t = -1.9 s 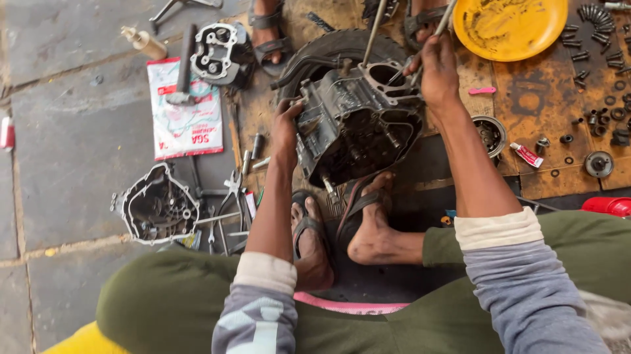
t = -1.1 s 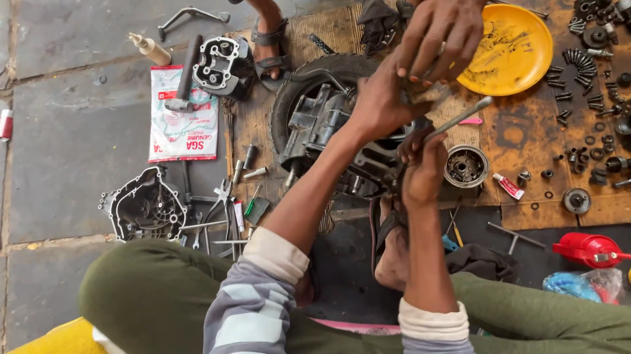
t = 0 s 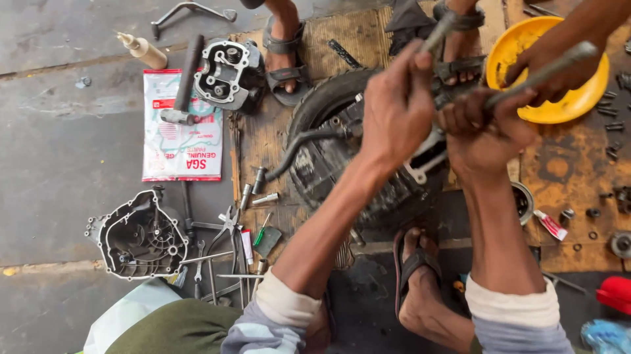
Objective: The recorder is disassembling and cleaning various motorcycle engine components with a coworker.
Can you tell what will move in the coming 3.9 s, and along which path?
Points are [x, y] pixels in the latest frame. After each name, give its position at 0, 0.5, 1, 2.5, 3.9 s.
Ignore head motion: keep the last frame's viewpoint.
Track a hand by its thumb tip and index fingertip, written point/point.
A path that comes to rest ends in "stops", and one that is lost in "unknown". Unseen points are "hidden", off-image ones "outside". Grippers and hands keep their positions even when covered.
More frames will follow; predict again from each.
black engine crankcase with two long studs: [380, 162] [362, 164] [371, 159] [356, 161] [382, 137]
left hand: [431, 56]/[441, 52] [448, 65]/[455, 55] [486, 76]/[484, 62] [493, 130]/[470, 109] [473, 50]/[471, 32]
right hand: [534, 91]/[489, 132] [513, 98]/[473, 128] [559, 110]/[520, 113] [497, 133]/[481, 112] [534, 113]/[506, 116]

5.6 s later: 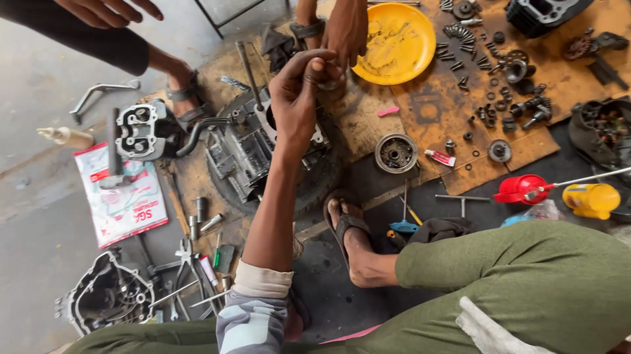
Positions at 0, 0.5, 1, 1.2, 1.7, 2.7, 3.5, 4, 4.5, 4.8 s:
black engine crankcase with two long studs: [264, 141] [264, 140] [260, 137] [272, 143] [271, 124] [249, 106] [244, 107] [236, 102] [238, 114] [233, 115]
left hand: [317, 63]/[331, 56] [238, 43]/[223, 24] [248, 50]/[253, 44] [252, 52]/[256, 53] [251, 35]/[228, 56] [246, 23]/[256, 20] [245, 21]/[234, 28] [249, 18]/[246, 20] [239, 12]/[255, 35] [244, 7]/[249, 23]

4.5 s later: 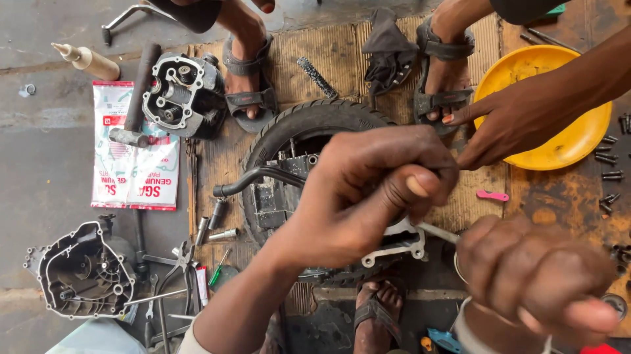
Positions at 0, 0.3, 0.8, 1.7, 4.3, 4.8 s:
black engine crankcase with two long studs: [330, 211] [323, 211] [325, 210] [327, 209] [362, 223] [362, 223]
left hand: [445, 182]/[441, 204] [464, 185]/[445, 189] [455, 173]/[447, 183] [483, 185]/[455, 200] outside outside
right hand: [626, 313]/[536, 304] outside/[547, 314] outside/[551, 315] [630, 297]/[559, 321] outside outside

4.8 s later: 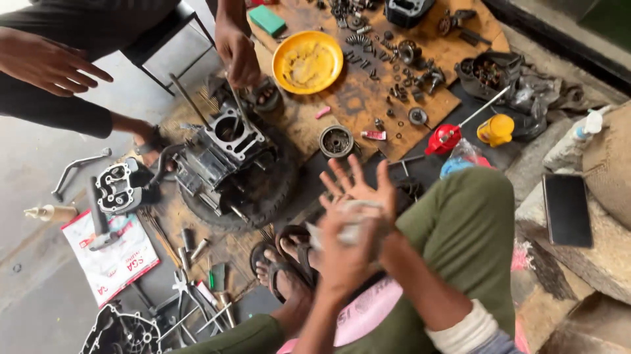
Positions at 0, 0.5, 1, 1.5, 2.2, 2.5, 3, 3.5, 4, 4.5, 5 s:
light grey rag: [350, 224] [306, 179] [393, 161] [353, 233] [388, 195] [364, 205] [386, 157] [370, 194] [387, 184] [393, 249] [393, 249]
yellow lidded plastic container: [496, 130] [496, 130] [496, 130] [496, 130] [496, 130] [496, 130] [496, 130] [496, 130] [496, 130] [519, 154] [559, 136]
left hand: [361, 221]/[340, 205] [298, 175]/[285, 148] [374, 193]/[394, 183] [340, 186]/[317, 165] [384, 191]/[360, 153] [338, 184]/[329, 172] [367, 183]/[371, 160] [371, 205]/[350, 171] [384, 195]/[393, 190] [332, 210]/[339, 212] [353, 207]/[349, 203]
right hand: [389, 163]/[350, 155] [360, 204]/[320, 203] [386, 150]/[382, 143] [358, 186]/[354, 168] [394, 179]/[392, 158] [390, 203]/[373, 198] [378, 153]/[370, 143] [385, 199]/[364, 194] [388, 167]/[386, 177] [502, 174]/[525, 156] [530, 150]/[576, 143]

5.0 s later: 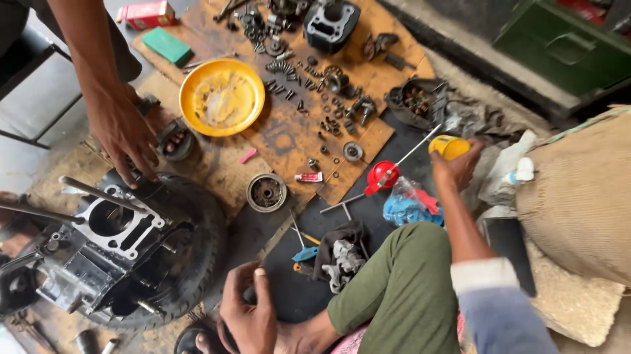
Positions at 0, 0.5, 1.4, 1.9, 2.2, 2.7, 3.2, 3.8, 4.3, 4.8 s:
yellow lidded plastic container: [450, 149] [230, 352] outside outside outside outside outside outside outside outside
left hand: [260, 272]/[257, 266] [276, 339]/[225, 285] outside outside outside outside outside outside outside outside
right hand: [432, 152]/[468, 141] [250, 334]/[248, 290] outside outside outside outside outside outside outside outside

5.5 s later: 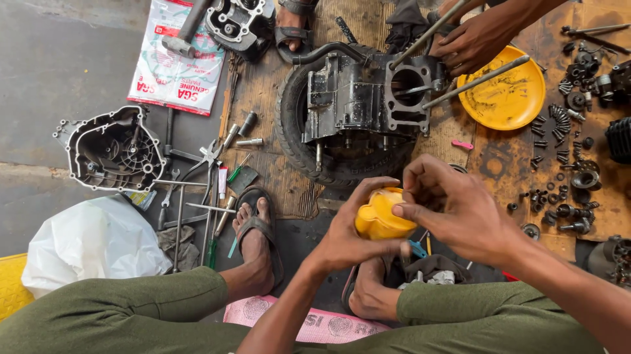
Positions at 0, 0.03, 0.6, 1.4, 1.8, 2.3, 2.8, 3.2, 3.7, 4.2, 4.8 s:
yellow lidded plastic container: [385, 216] [385, 214] [379, 221] [351, 201] [357, 209] [385, 261] [396, 280] [411, 273] [399, 321] [296, 272] [371, 271]
strip of clear tape: hidden hidden [394, 201] [366, 214] [383, 207] [434, 179] [439, 181] [449, 176] [438, 206] [415, 175] [393, 192]
left hand: [405, 259]/[398, 183] [406, 251]/[397, 183] [393, 219]/[388, 182] [345, 184]/[351, 161] [355, 195]/[362, 176] [374, 280]/[400, 223] [382, 323]/[415, 254] [404, 309]/[426, 243] outside/[418, 330] [318, 332]/[305, 230] [373, 294]/[381, 232]
right hand: [395, 209]/[408, 189] [395, 207]/[408, 187] [398, 204]/[406, 179] [378, 237]/[376, 221] [416, 213]/[407, 207] [481, 127]/[483, 125] [476, 123]/[480, 124] [478, 117]/[481, 120] [462, 124]/[469, 122] [477, 120]/[473, 117] [419, 173]/[410, 176]

